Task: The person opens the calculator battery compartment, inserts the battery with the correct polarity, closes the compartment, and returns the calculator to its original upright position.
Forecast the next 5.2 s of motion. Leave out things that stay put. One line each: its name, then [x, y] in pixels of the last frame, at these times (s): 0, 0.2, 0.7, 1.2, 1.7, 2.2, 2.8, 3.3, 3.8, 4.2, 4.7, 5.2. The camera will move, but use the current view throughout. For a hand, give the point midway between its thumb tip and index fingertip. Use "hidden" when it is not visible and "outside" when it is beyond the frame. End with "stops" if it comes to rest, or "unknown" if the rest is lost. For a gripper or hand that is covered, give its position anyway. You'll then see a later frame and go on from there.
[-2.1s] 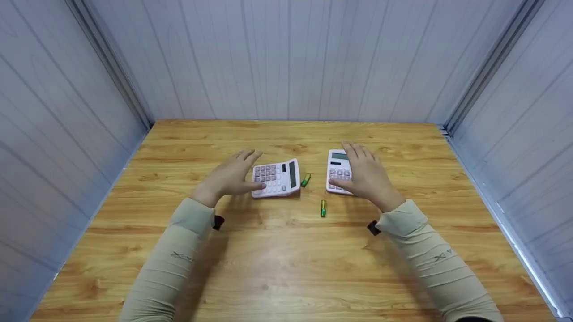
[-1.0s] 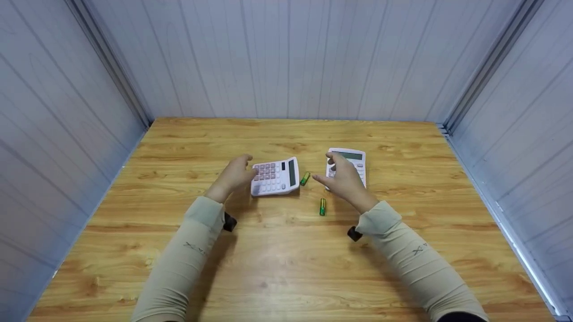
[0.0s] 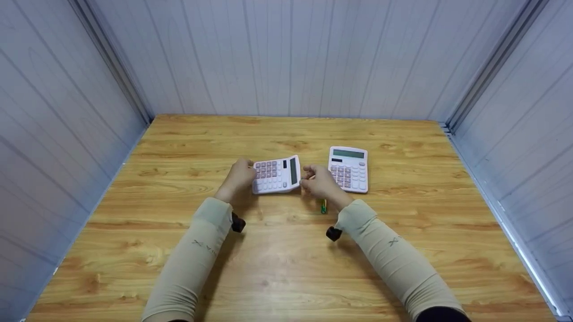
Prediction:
pale pink calculator: [277, 174] [277, 175] [277, 175] [278, 169] [284, 161] [291, 160] [299, 165] [305, 168] [313, 168] [315, 171] [316, 178] [319, 179]
left hand: [249, 166] [251, 169] [252, 167] [254, 161] [254, 153] [261, 155] [271, 160] [277, 163] [281, 163] [289, 168] [299, 178] [300, 179]
right hand: [299, 174] [296, 175] [292, 175] [294, 169] [303, 160] [310, 159] [320, 163] [327, 163] [336, 163] [339, 165] [337, 171] [338, 165]

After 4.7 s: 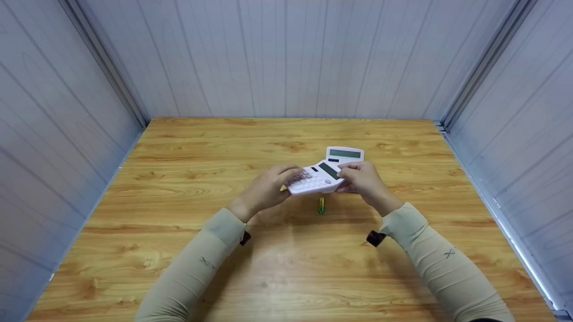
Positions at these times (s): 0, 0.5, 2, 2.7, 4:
left hand: [296, 179] [297, 180] [295, 172] [295, 166] [297, 165]
right hand: [334, 171] [335, 165] [332, 167] [332, 165] [322, 163]

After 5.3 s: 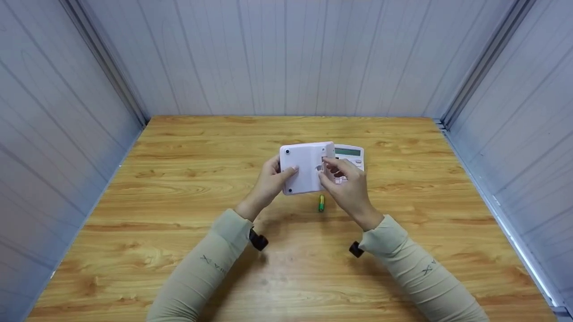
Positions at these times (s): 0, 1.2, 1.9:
pale pink calculator: [306, 167] [300, 166] [292, 167]
small pale pink battery cover: [326, 168] [343, 168] [359, 177]
left hand: [295, 161] [287, 161] [279, 160]
right hand: [318, 165] [335, 165] [352, 175]

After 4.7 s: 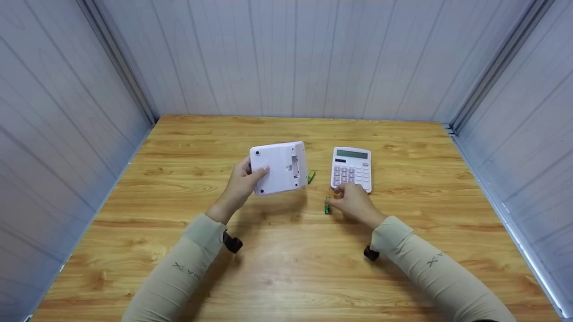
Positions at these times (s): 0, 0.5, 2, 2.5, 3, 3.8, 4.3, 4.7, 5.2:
pale pink calculator: [278, 167] [276, 168] [283, 168] [290, 168] [298, 170] [307, 173] stops
green and gold battery: [328, 206] [327, 206] [331, 177] [333, 170] [329, 169] [327, 173] [327, 176] [325, 176] [323, 179]
left hand: [265, 160] [262, 161] [270, 162] [277, 161] [285, 162] [295, 165] stops
right hand: [327, 196] [323, 204] [326, 173] [328, 165] [325, 164] [324, 167] [328, 166] [328, 162] [326, 166]

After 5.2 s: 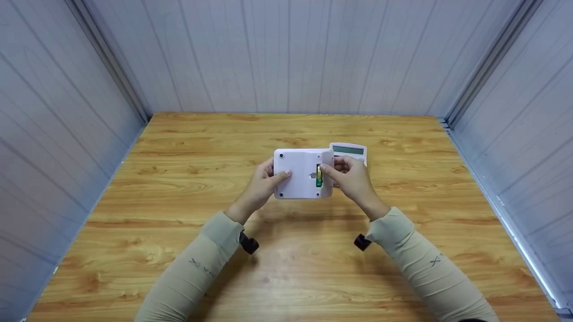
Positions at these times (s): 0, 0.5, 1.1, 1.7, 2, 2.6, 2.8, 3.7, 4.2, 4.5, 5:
small pale pink battery cover: hidden hidden [367, 203] [367, 203] [367, 203] [363, 200] [363, 200] [361, 189] [352, 181] [348, 178] [339, 176]
right hand: [321, 163] [324, 163] [344, 169] [355, 179] [356, 188] [357, 205] [357, 203] [353, 189] [346, 181] [343, 178] [334, 174]

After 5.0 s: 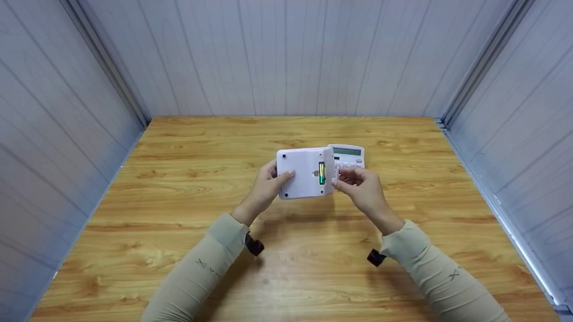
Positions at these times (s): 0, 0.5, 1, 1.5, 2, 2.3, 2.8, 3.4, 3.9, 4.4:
left hand: [292, 165] [296, 167] [298, 169] [300, 169] [301, 170] [300, 170] [298, 168] [297, 169] [299, 170] [303, 172]

